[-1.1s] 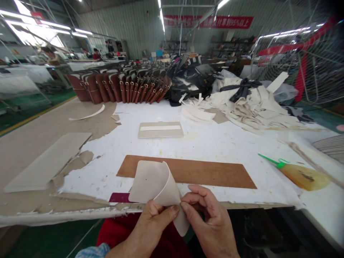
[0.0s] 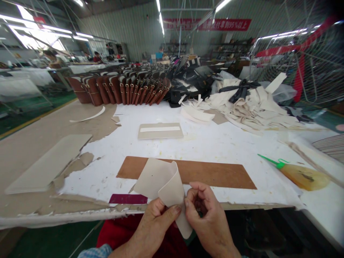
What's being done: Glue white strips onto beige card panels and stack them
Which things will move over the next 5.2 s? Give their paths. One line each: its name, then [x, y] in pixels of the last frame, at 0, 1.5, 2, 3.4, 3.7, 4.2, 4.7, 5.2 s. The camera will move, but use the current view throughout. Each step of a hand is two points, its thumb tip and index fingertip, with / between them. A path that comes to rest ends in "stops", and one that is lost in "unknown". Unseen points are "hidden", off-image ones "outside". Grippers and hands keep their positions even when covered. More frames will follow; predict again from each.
beige card panel: [167, 188] [168, 188] [167, 187] [177, 179] stops
glue bottle with green nozzle: [301, 176] [301, 176] [301, 176] [301, 176] [301, 176] [305, 170] [316, 172] [249, 184]
left hand: [186, 205]/[190, 201] [188, 205]/[190, 209] [186, 202]/[187, 205] [165, 202]/[169, 193] [166, 201]/[169, 192] unknown
right hand: [187, 198]/[188, 189] [191, 201]/[188, 200] [190, 195]/[191, 193] [218, 194]/[210, 187] [216, 193]/[210, 186] [294, 166]/[316, 162] [298, 170]/[325, 167] [242, 184]/[251, 172]

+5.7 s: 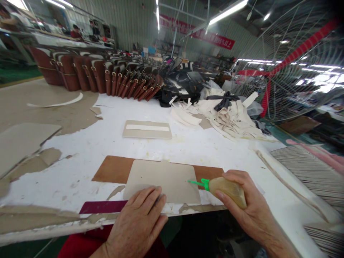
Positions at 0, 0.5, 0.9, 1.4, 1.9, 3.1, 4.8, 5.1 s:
glue bottle with green nozzle: [226, 191] [223, 190] [221, 185] [224, 184] [177, 181] [170, 182] [262, 178] [262, 178]
left hand: [167, 214]/[167, 198] [167, 213]/[167, 198] [168, 213]/[167, 198] [168, 217]/[167, 200] [133, 199]/[139, 191] [134, 200]/[139, 192] unknown
right hand: [219, 189]/[224, 178] [215, 188]/[217, 177] [213, 183]/[216, 175] [218, 181]/[223, 172] [172, 179]/[177, 169] [165, 181]/[169, 170] unknown

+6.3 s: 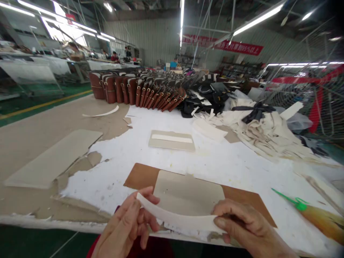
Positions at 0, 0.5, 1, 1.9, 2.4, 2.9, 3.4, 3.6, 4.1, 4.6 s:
white strip: [180, 221] [189, 210] [188, 196] [187, 195] [185, 195] [188, 195] [190, 198] stops
left hand: [138, 196]/[152, 191] [160, 199]/[154, 207] [162, 187]/[159, 190] [158, 185]/[155, 186] unknown
right hand: [214, 217]/[215, 230] [226, 214]/[226, 218] [221, 200]/[222, 202] [222, 199]/[223, 202] [222, 199]/[223, 203] [221, 199]/[218, 207] [220, 206]/[219, 209] stops

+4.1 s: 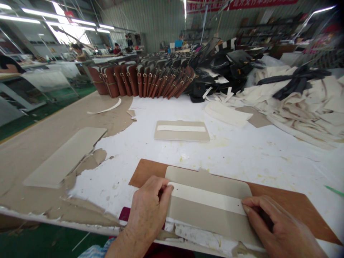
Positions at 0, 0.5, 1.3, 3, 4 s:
beige card panel: [206, 201] [206, 201] [206, 201] [202, 201] [179, 131]
white strip: [205, 199] [205, 199] [208, 197] [203, 202] [179, 128]
left hand: [167, 185]/[169, 189] [166, 185]/[169, 189] [166, 198]/[178, 189] [147, 192]/[149, 175] [159, 130]/[156, 126]
right hand: [246, 207]/[243, 210] [246, 207]/[244, 210] [246, 206]/[240, 210] [251, 181]/[254, 173] [200, 126]/[203, 123]

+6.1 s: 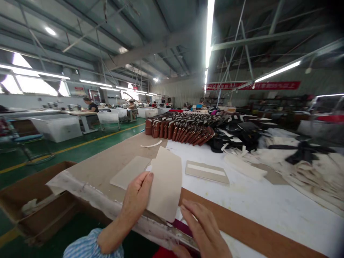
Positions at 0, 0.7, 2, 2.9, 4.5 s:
beige card panel: [164, 183] [242, 238] [209, 213] [210, 213] [219, 210]
left hand: [151, 172]/[153, 183] [216, 255]/[226, 250] [217, 239]/[216, 239] [217, 237]/[214, 233] [238, 242]/[232, 239]
right hand: [178, 244]/[177, 210] [274, 249]/[274, 251] [227, 257]/[220, 249] [223, 253]/[220, 237] outside

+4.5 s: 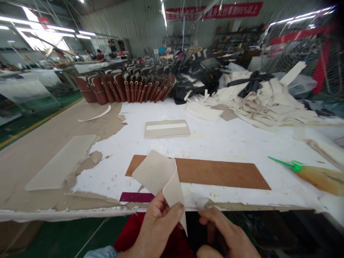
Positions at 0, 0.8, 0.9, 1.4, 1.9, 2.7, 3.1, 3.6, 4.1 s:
glue bottle with green nozzle: [320, 178] [320, 178] [320, 178] [320, 178] [320, 178] [320, 178] [321, 172] [320, 189] [270, 189]
beige card panel: [164, 183] [188, 182] [188, 180] [189, 176] stops
left hand: [186, 204]/[185, 195] [172, 201]/[178, 197] [171, 198]/[177, 196] [170, 191]/[175, 187] [169, 190]/[175, 186] [183, 200]/[189, 192] unknown
right hand: [197, 248]/[193, 220] [225, 190]/[223, 184] [225, 190]/[223, 184] [225, 189]/[222, 184] [225, 189]/[221, 182] [316, 176]/[330, 172] [312, 166]/[329, 163] [325, 183]/[318, 175] [260, 185]/[267, 176]

